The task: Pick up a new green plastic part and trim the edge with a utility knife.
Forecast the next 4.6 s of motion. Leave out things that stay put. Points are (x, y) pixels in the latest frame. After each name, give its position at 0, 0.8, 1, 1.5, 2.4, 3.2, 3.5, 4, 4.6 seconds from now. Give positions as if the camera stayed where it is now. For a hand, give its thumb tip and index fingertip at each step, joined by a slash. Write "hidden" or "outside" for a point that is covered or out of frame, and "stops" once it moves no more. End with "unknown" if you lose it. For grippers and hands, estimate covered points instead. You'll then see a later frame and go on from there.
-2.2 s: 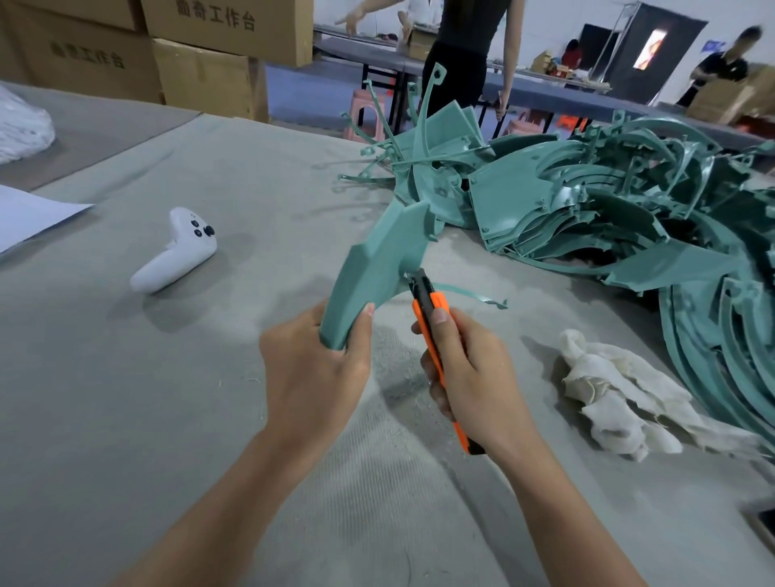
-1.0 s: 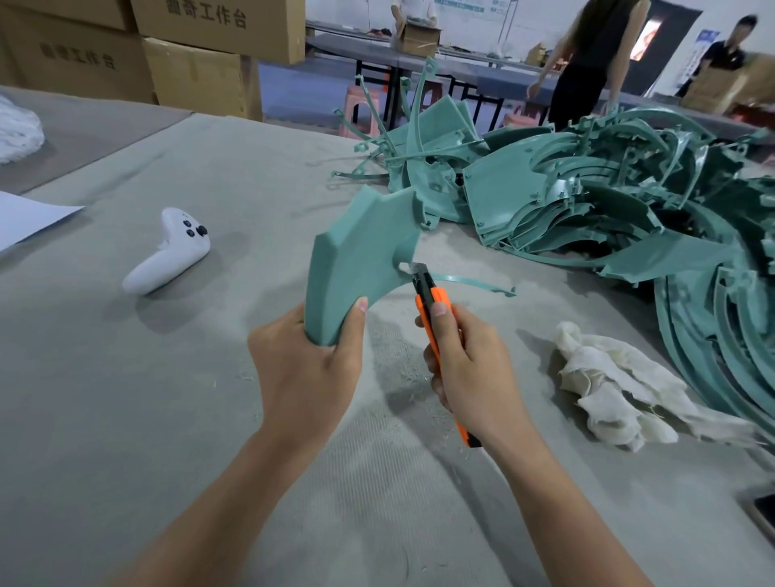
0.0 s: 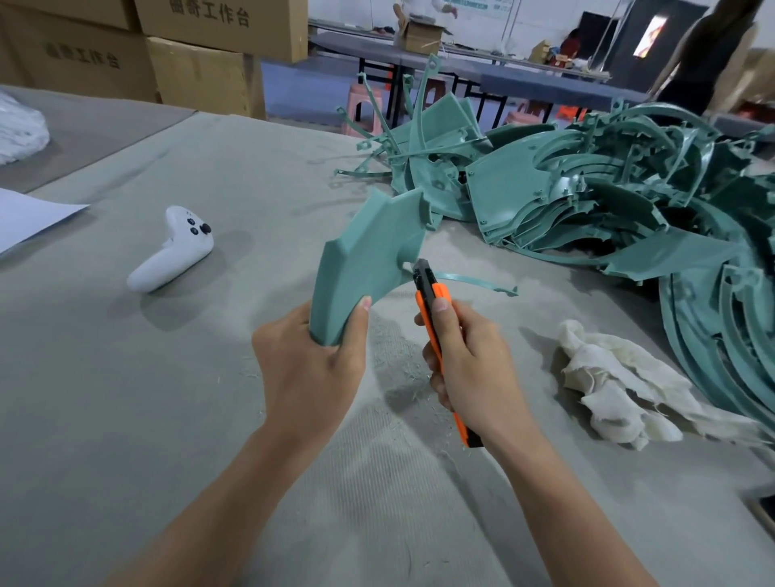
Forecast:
green plastic part with thin curved arm: (369, 257) (342, 245) (356, 250) (368, 255) (392, 266) (306, 237) (337, 268) (429, 192) (379, 227)
orange and black utility knife: (446, 351) (462, 352) (442, 348) (445, 350) (427, 362) (463, 335) (498, 324) (463, 338) (454, 339)
left hand: (360, 295)/(341, 335) (348, 287)/(336, 320) (358, 291)/(337, 324) (363, 296)/(342, 339) (358, 306)/(338, 325) (334, 277)/(322, 273) (358, 308)/(344, 287) (409, 301)/(426, 301) (340, 289)/(363, 314)
right hand: (439, 292)/(418, 330) (457, 294)/(437, 334) (435, 293)/(414, 333) (440, 294)/(416, 327) (418, 298)/(387, 328) (455, 293)/(434, 300) (446, 308)/(467, 322) (414, 323)/(424, 339) (420, 320)/(439, 347)

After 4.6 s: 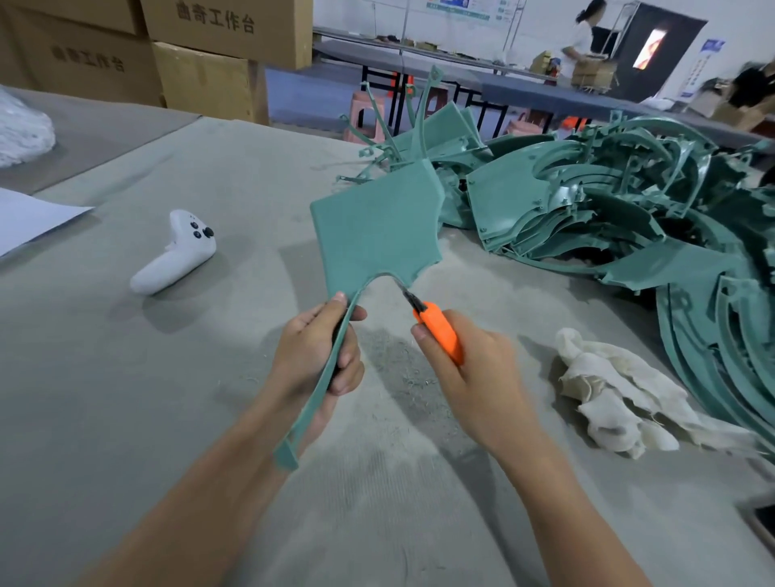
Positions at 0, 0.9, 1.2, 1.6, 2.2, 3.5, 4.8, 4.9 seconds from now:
green plastic part with thin curved arm: (379, 234) (386, 248) (390, 243) (391, 240) (387, 240) (392, 243) (399, 234) (403, 233)
orange and black utility knife: (452, 345) (419, 350) (433, 343) (434, 344) (420, 352) (425, 351) (413, 357) (424, 344)
left hand: (340, 294)/(363, 319) (348, 298)/(361, 341) (353, 295)/(364, 340) (356, 292)/(365, 337) (353, 297)/(363, 341) (349, 291)/(359, 343) (354, 298)/(364, 341) (357, 298)/(367, 343)
right hand: (418, 326)/(437, 352) (387, 337)/(409, 368) (401, 328)/(414, 359) (402, 330)/(421, 361) (384, 340)/(404, 372) (390, 337)/(415, 371) (380, 344)/(404, 359) (390, 332)/(414, 351)

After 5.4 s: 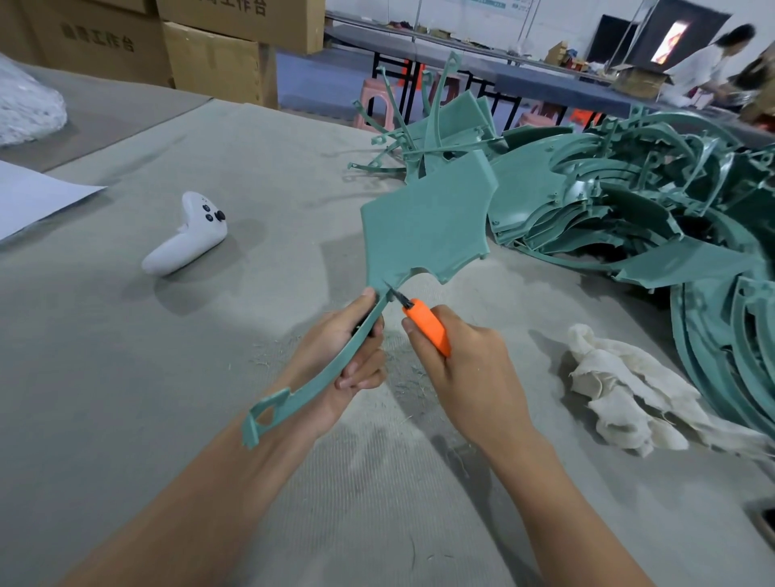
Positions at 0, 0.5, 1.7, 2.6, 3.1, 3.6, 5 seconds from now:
green plastic part with thin curved arm: (424, 226) (415, 229) (425, 229) (420, 240) stops
orange and black utility knife: (438, 336) (444, 335) (445, 338) (453, 332) (462, 329) (505, 324) (450, 342)
left hand: (374, 286)/(383, 334) (372, 285)/(379, 335) (376, 285)/(382, 337) (382, 289)/(398, 346) (387, 288)/(378, 348) (378, 290)/(389, 345) (379, 266)/(381, 321)
right hand: (406, 324)/(432, 345) (410, 323)/(436, 344) (413, 323)/(436, 345) (410, 310)/(406, 308) (419, 308)/(415, 320) (463, 291)/(468, 341) (420, 337)/(457, 370)

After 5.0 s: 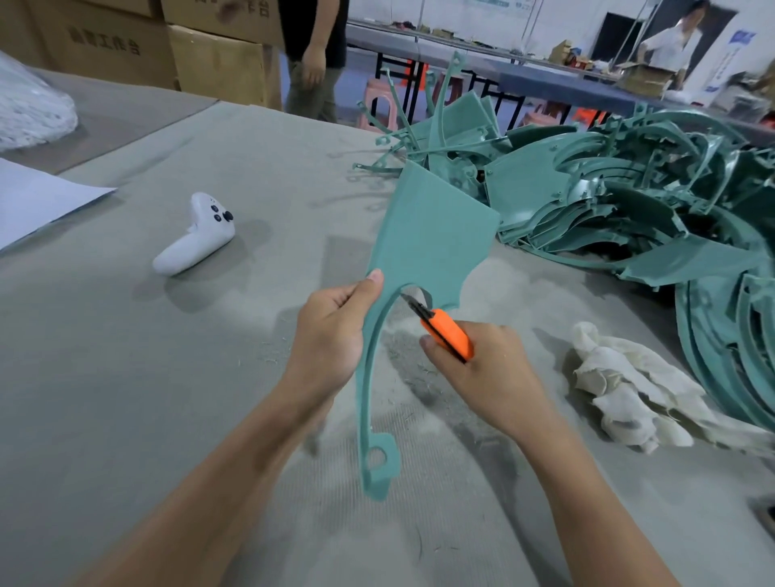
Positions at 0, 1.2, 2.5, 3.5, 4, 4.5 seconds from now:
green plastic part with thin curved arm: (429, 241) (386, 214) (330, 196) (421, 202) (418, 200) (394, 174)
orange and black utility knife: (454, 339) (417, 385) (429, 367) (468, 344) (494, 335) (457, 363)
left hand: (385, 265)/(386, 319) (348, 257)/(362, 311) (312, 237)/(304, 296) (396, 288)/(379, 336) (385, 279)/(375, 327) (366, 260)/(381, 304)
right hand: (425, 335)/(462, 366) (385, 404)/(421, 417) (372, 383)/(389, 392) (407, 356)/(419, 358) (451, 314)/(460, 343) (426, 343)/(431, 384)

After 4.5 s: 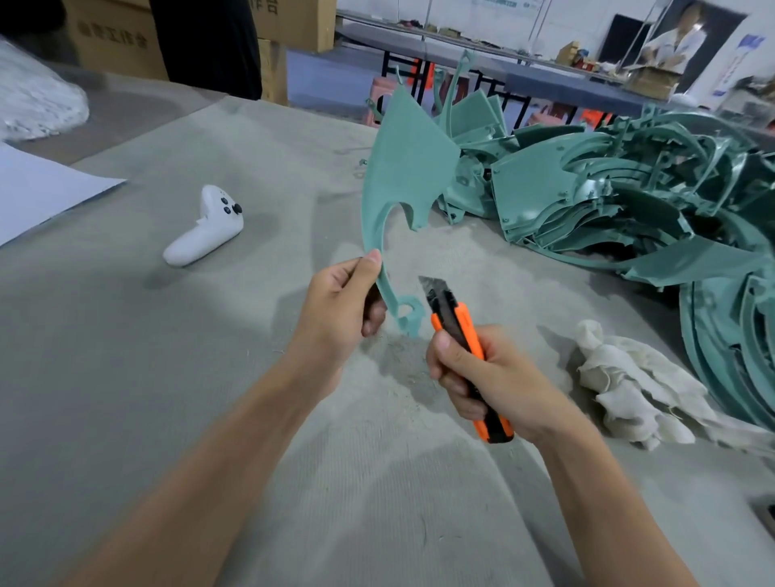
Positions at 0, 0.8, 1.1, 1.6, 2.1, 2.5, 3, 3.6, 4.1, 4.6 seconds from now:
green plastic part with thin curved arm: (406, 167) (383, 155) (411, 132) (431, 185) (417, 131) (396, 106) (416, 124) (445, 137) (452, 142) (458, 150)
orange and black utility knife: (465, 355) (461, 350) (475, 335) (491, 327) (469, 342) (463, 347) (467, 344) (467, 347) (470, 343) (466, 350)
left hand: (375, 253)/(390, 296) (366, 242)/(371, 280) (392, 259)/(403, 290) (415, 291)/(428, 300) (405, 274)/(420, 286) (404, 269)/(416, 282) (406, 277)/(418, 290) (417, 285)/(427, 298) (416, 286)/(424, 298) (415, 286)/(418, 303)
right hand: (435, 335)/(438, 376) (422, 327)/(422, 368) (424, 320)/(427, 336) (483, 283)/(444, 315) (438, 315)/(441, 362) (427, 328)/(437, 371) (434, 321)/(438, 366) (437, 324)/(431, 366) (442, 311)/(436, 357) (430, 329)/(432, 373)

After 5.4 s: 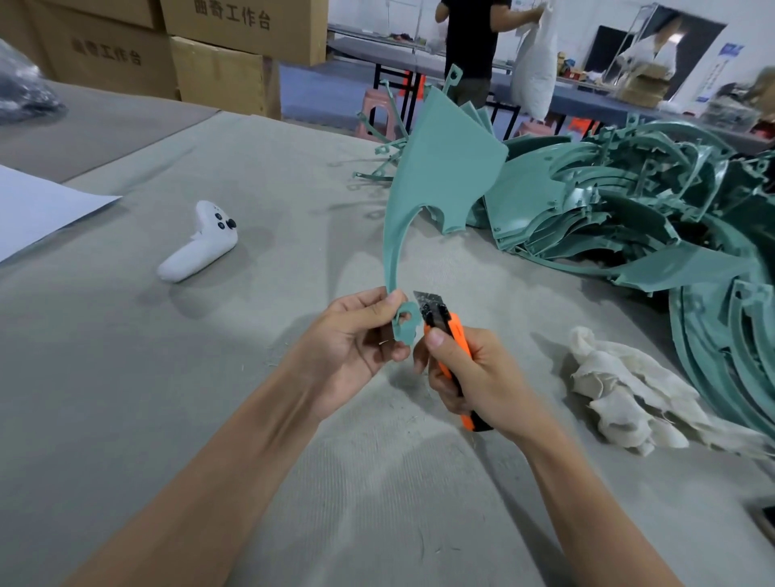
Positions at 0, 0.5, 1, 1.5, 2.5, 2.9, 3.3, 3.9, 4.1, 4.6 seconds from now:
green plastic part with thin curved arm: (444, 163) (427, 171) (404, 151) (407, 162) (422, 158) (426, 159) (415, 163) (359, 95) (382, 107) (402, 124)
left hand: (407, 298)/(414, 312) (399, 292)/(407, 307) (396, 284)/(405, 296) (399, 280)/(405, 297) (402, 287)/(408, 303) (401, 286)/(407, 303) (401, 286)/(406, 300) (389, 272)/(400, 283) (395, 277)/(402, 288) (399, 277)/(407, 294)
right hand: (427, 327)/(421, 368) (417, 346)/(421, 386) (437, 321)/(428, 370) (418, 323)/(414, 377) (420, 323)/(416, 378) (419, 328)/(415, 382) (418, 315)/(418, 373) (434, 319)/(433, 363) (425, 325)/(428, 367) (434, 321)/(432, 364)

